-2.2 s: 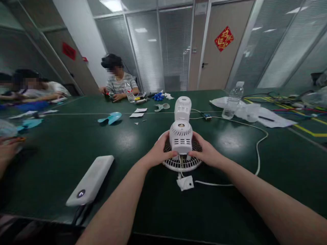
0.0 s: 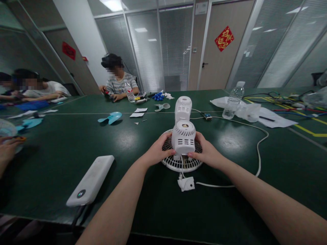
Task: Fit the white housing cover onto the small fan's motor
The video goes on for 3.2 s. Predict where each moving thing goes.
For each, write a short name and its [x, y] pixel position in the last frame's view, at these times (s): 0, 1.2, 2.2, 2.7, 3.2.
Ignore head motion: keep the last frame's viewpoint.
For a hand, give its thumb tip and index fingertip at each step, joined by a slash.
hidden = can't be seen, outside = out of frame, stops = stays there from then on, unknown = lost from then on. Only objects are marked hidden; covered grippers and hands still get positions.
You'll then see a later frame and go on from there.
white vented housing cover: [183, 137] [184, 138] [181, 138] [183, 138] [195, 144]
left hand: [175, 151]/[175, 133] [176, 153]/[175, 133] [174, 154]/[172, 136] [165, 141]/[167, 134] [158, 141]/[159, 135]
right hand: [187, 154]/[190, 131] [188, 150]/[193, 123] [188, 159]/[194, 125] [189, 158]/[190, 128] [201, 165]/[199, 136]

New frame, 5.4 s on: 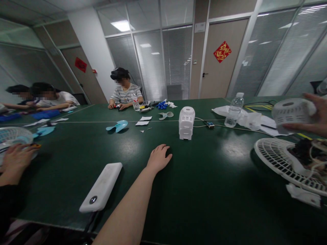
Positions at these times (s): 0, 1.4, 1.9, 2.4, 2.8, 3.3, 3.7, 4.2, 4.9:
small fan with white grille, motor and cord: [301, 163] [301, 163] [258, 164] [224, 164] [192, 160] [193, 160] [193, 159] [192, 159] [194, 164]
white vented housing cover: [293, 115] [240, 132] stops
white vented housing cover: [187, 119] [187, 119] [187, 119] [187, 119] [187, 119] [186, 118] [185, 116] [204, 126] [194, 145]
left hand: [171, 154]/[170, 146] [172, 153]/[170, 146] [171, 153]/[169, 146] [175, 151]/[174, 144] [184, 169]/[182, 142] [185, 172]/[182, 143] [186, 172]/[183, 144] [186, 170]/[182, 140] [189, 171]/[182, 139]

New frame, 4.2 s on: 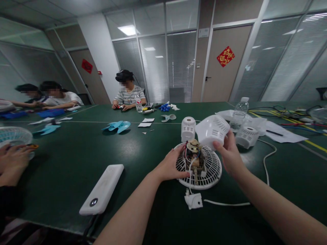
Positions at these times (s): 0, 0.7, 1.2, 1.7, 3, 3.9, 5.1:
small fan with white grille, motor and cord: [196, 163] [199, 169] stops
white vented housing cover: [212, 131] [198, 149] [198, 150] [199, 152] stops
right hand: [212, 140]/[223, 124] [198, 164]/[211, 136] [198, 164]/[209, 136] [200, 165]/[209, 137] [204, 170]/[208, 137] stops

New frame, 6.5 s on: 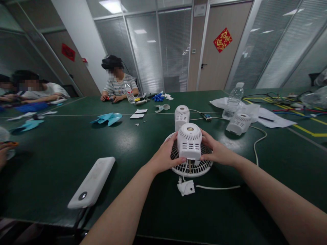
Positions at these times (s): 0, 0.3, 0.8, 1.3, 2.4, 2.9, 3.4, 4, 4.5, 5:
right hand: [199, 158]/[198, 127] [198, 159]/[198, 127] [197, 158]/[196, 127] [196, 158]/[195, 128] [196, 156]/[194, 133] [195, 155]/[193, 133] [197, 157]/[194, 135] [198, 159]/[193, 137] [195, 160]/[196, 140] [197, 163]/[196, 141]

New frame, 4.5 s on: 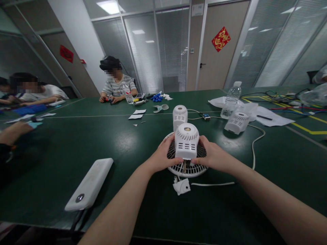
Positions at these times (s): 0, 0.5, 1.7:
right hand: [192, 160]/[193, 140] [194, 163]/[193, 140] [192, 161]/[194, 131]

